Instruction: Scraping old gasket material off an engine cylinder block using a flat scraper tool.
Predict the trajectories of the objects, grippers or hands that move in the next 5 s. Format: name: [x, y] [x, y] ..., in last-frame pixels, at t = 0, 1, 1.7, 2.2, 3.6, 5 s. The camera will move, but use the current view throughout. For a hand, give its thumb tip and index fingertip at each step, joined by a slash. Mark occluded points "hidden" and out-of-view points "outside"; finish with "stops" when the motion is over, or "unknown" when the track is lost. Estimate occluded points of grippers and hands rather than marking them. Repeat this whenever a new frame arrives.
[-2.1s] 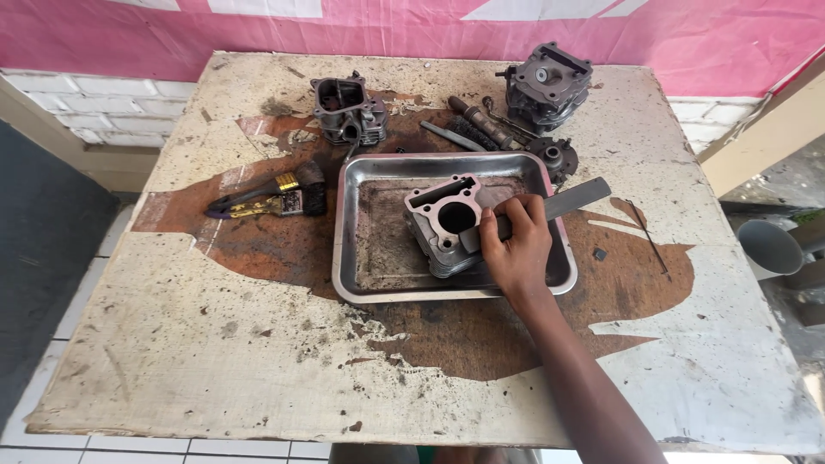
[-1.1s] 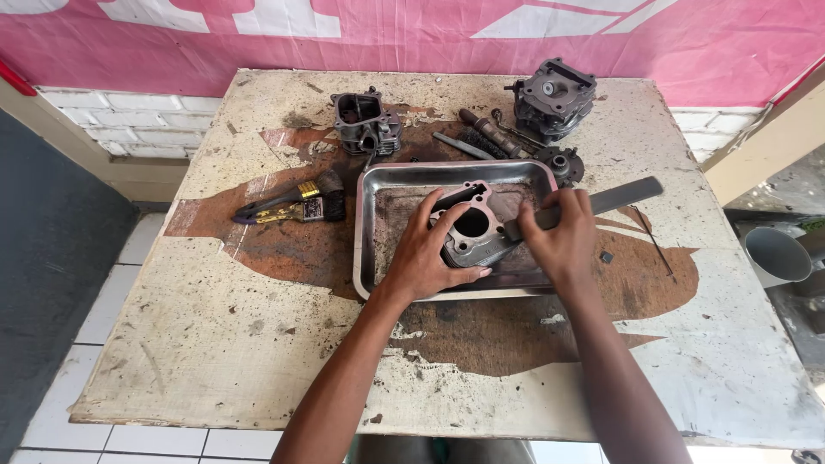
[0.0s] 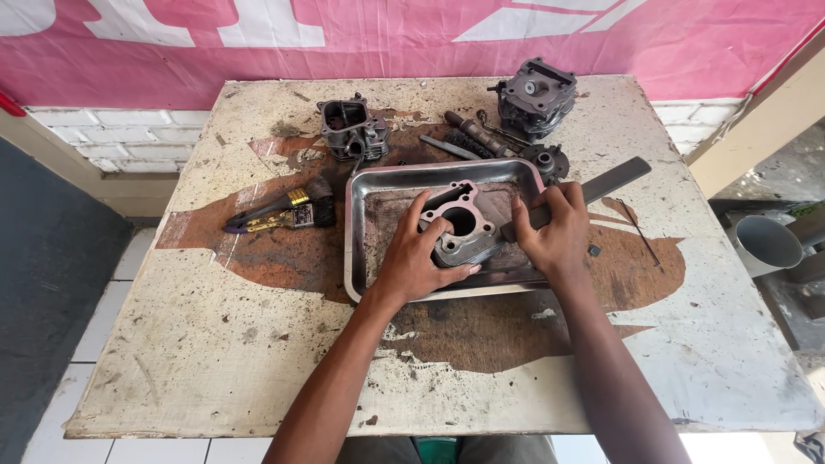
flat metal scraper blade: [575, 200] [549, 210] [561, 207] [566, 204] [534, 211] [574, 200]
right hand: [513, 206]/[532, 211] [488, 219]/[513, 221] [495, 214]/[522, 213] [502, 216]/[525, 215] [470, 221]/[490, 226] [512, 211]/[532, 206]

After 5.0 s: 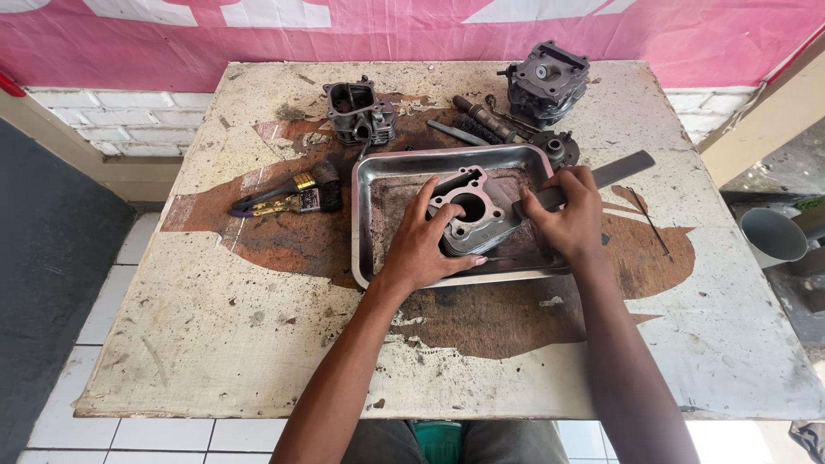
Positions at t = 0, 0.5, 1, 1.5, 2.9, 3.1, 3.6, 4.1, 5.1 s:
flat metal scraper blade: [583, 186] [578, 186] [576, 184] [555, 189] [543, 192] [561, 189] stops
right hand: [519, 196]/[539, 191] [514, 200]/[537, 193] [514, 201]/[537, 193] [502, 211]/[521, 201] [485, 219]/[509, 205] [507, 207]/[526, 196] [508, 204]/[528, 199] [507, 204]/[528, 198] [502, 208]/[526, 199]

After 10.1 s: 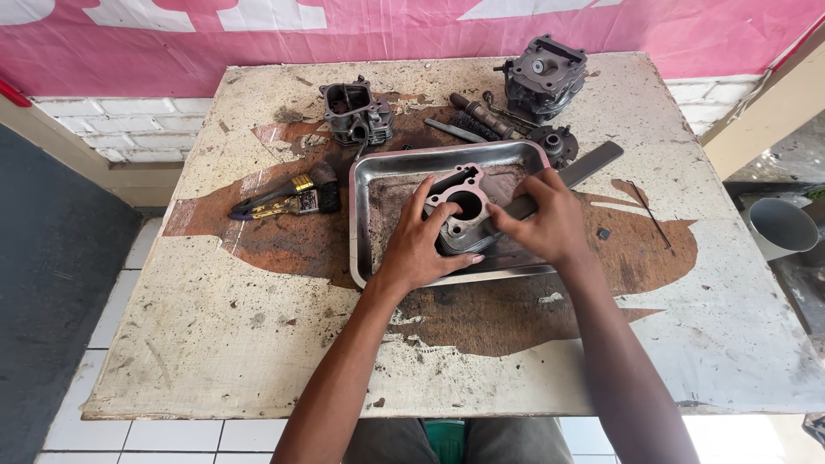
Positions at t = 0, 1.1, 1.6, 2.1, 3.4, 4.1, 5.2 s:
flat metal scraper blade: [553, 187] [564, 185] [571, 185] [557, 187] [559, 187] [544, 191] [556, 186]
right hand: [492, 211]/[517, 201] [510, 205]/[532, 197] [514, 200]/[536, 194] [501, 208]/[523, 200] [500, 204]/[525, 197] [489, 211]/[512, 201] [498, 206]/[522, 197]

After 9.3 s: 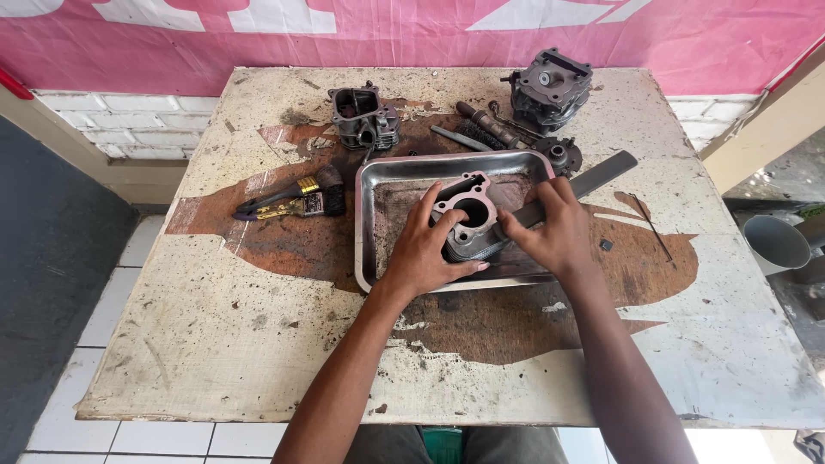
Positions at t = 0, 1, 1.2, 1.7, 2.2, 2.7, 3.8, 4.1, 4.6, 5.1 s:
flat metal scraper blade: [565, 195] [573, 194] [548, 198] [551, 198] [548, 200] [542, 201] [552, 195] [573, 194] [560, 198] [558, 198]
right hand: [500, 218]/[526, 207] [510, 213]/[534, 204] [488, 225]/[515, 212] [493, 219]/[518, 208] [488, 226]/[516, 212] [485, 227]/[512, 214] [490, 222]/[518, 210] [511, 211]/[536, 204] [503, 213]/[527, 204] [500, 214]/[526, 206]

